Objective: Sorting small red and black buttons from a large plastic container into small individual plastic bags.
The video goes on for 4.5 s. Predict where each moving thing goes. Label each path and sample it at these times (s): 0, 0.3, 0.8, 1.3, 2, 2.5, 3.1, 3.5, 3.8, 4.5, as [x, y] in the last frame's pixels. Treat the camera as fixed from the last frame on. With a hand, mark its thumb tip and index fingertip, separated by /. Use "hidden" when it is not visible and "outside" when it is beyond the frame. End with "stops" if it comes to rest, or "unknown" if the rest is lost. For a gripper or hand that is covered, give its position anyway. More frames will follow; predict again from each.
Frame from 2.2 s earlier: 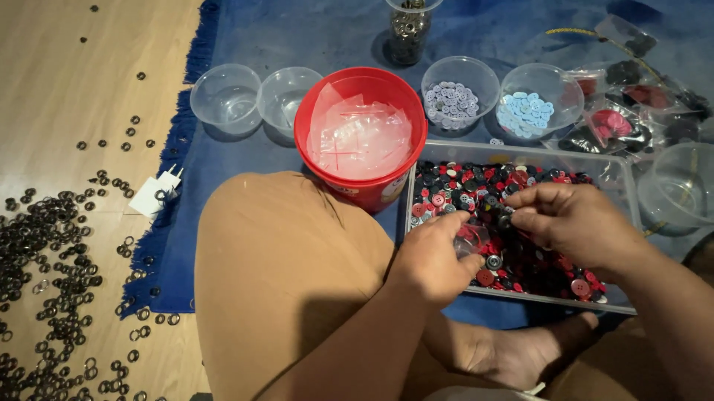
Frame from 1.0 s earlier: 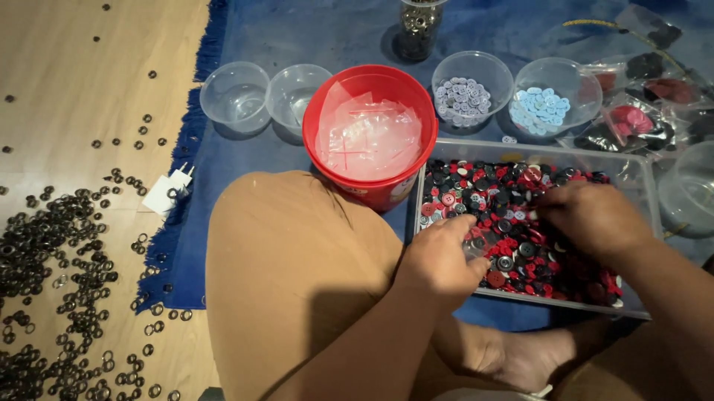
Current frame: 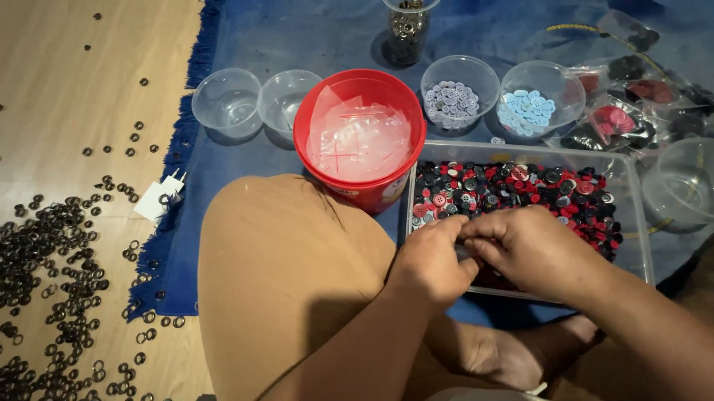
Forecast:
right hand: [479, 250]/[463, 238] [547, 209]/[544, 202] [555, 207]/[545, 191] [560, 215]/[544, 202] [564, 213]/[557, 197] [518, 253]/[485, 250] [544, 225]/[532, 220] [562, 224]/[544, 222] [557, 227]/[551, 221] [554, 237]/[547, 236]

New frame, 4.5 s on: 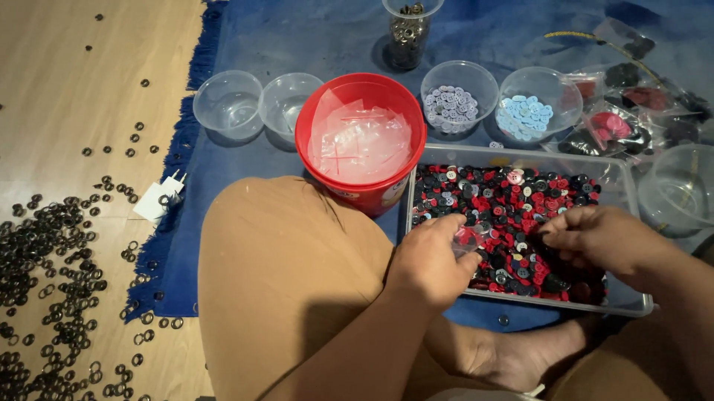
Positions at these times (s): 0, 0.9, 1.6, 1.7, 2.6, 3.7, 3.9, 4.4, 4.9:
right hand: [553, 240]/[546, 239] [489, 251]/[462, 232] [526, 253]/[524, 253] [531, 242]/[523, 242] [523, 265]/[517, 265] [536, 266]/[536, 260] [537, 264]/[534, 262] [510, 280]/[500, 276] [494, 243]/[477, 247]

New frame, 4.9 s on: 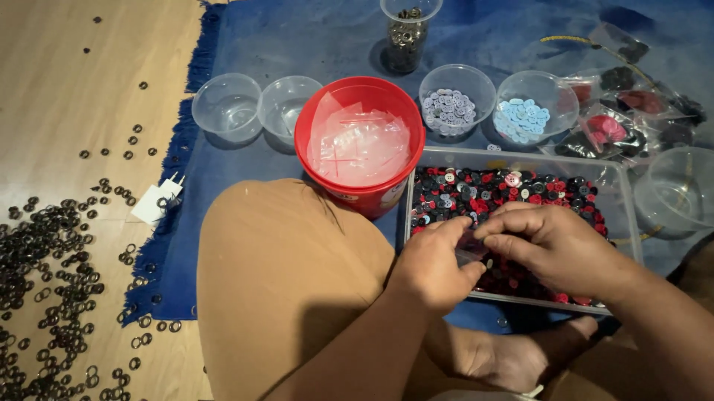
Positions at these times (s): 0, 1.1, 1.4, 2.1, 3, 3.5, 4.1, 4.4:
small clear plastic bag: [471, 245] [466, 235] [462, 232] [465, 240] [461, 236] [465, 238] [460, 247] [468, 241]
left hand: [474, 267]/[464, 222] [466, 254]/[458, 214] [462, 249]/[452, 210] [465, 259]/[456, 217] [464, 253]/[453, 214] [465, 256]/[455, 217] stops
right hand: [492, 243]/[475, 247] [538, 284]/[534, 279] [513, 267]/[505, 263] [526, 230]/[527, 238] [520, 201]/[520, 188] [548, 204]/[527, 201] [478, 232]/[470, 222] [504, 202]/[484, 187]

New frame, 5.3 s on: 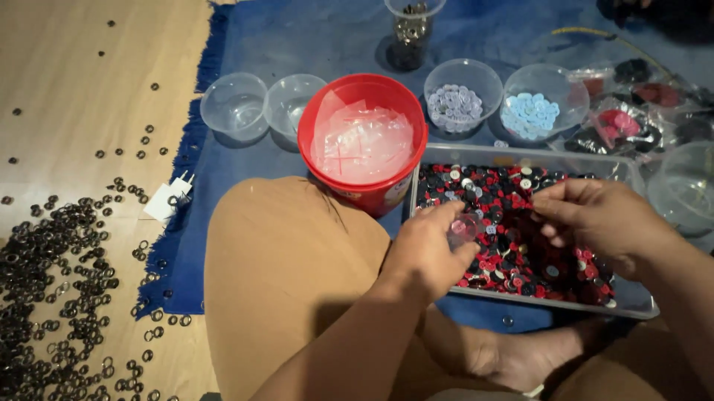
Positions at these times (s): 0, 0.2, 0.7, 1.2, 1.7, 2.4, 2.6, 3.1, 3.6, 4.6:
small clear plastic bag: [464, 229] [465, 232] [469, 244] [458, 243] [473, 249] [472, 248] [480, 235] hidden hidden hidden
small clear plastic bag: hidden hidden hidden hidden hidden hidden hidden hidden [367, 121] [496, 236]
left hand: [466, 249]/[458, 206] [466, 252]/[458, 208] [474, 265]/[476, 228] [452, 201]/[441, 214] [462, 242]/[463, 242] [461, 253]/[466, 254] [472, 240]/[465, 239] [359, 185]/[354, 175] [354, 138]/[363, 115] [476, 243]/[476, 247]
right hand: [544, 205]/[537, 206] [555, 198]/[541, 201] [488, 234]/[475, 233] [481, 260]/[463, 242] [490, 234]/[478, 234] [484, 248]/[481, 256] [492, 236]/[487, 239] [589, 171]/[590, 147] [551, 197]/[545, 190] [522, 232]/[517, 235]

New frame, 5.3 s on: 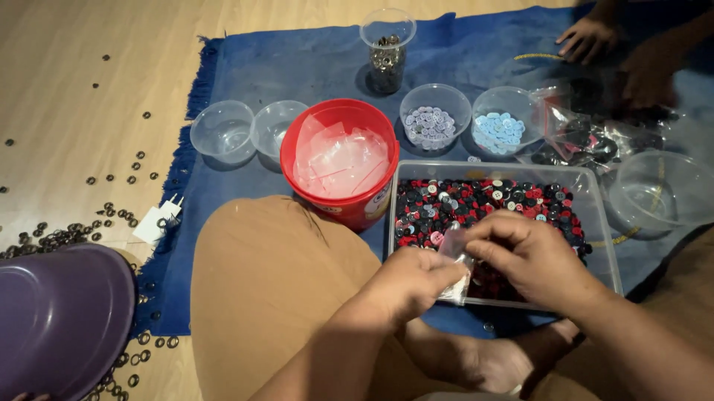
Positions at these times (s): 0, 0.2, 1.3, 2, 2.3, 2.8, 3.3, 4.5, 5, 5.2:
small clear plastic bag: [455, 265] [450, 263] [456, 265] [449, 255] [443, 266] [446, 264] [442, 251] [442, 262] [422, 237] [426, 245]
left hand: [457, 273]/[460, 284] [447, 278]/[436, 279] [453, 273]/[447, 288] [454, 266]/[446, 265] [450, 280]/[451, 264] [437, 273]/[450, 250] [446, 268]/[446, 243] [443, 285]/[441, 246] [434, 252]/[422, 220] [435, 265]/[426, 234]
right hand: [476, 252]/[465, 245] [467, 268]/[469, 266] [477, 262]/[466, 262] [468, 257]/[463, 259] [462, 276]/[458, 281] [462, 268]/[458, 275] [500, 242]/[489, 229] [472, 251]/[467, 254] [452, 276]/[439, 256] [470, 282]/[446, 267]

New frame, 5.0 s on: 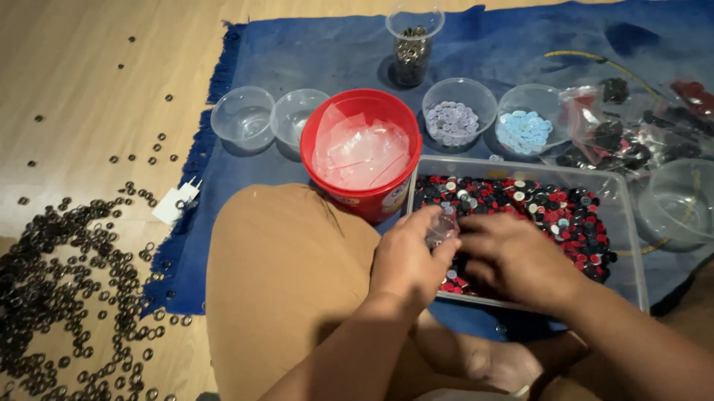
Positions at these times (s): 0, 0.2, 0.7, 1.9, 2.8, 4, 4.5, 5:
small clear plastic bag: [442, 231] [445, 239] [449, 240] [455, 252] stops
black button: hidden hidden hidden hidden hidden hidden [506, 231] [490, 232]
left hand: [454, 246]/[442, 213] [454, 259]/[445, 227] [453, 262]/[447, 225] [456, 276]/[453, 239] [463, 271]/[459, 237] stops
right hand: [470, 271]/[457, 251] [487, 278]/[462, 262] [552, 226]/[546, 222] [532, 232]/[523, 235] [514, 233]/[507, 217] [497, 229]/[491, 220] [519, 228]/[510, 229] [506, 231]/[496, 225]

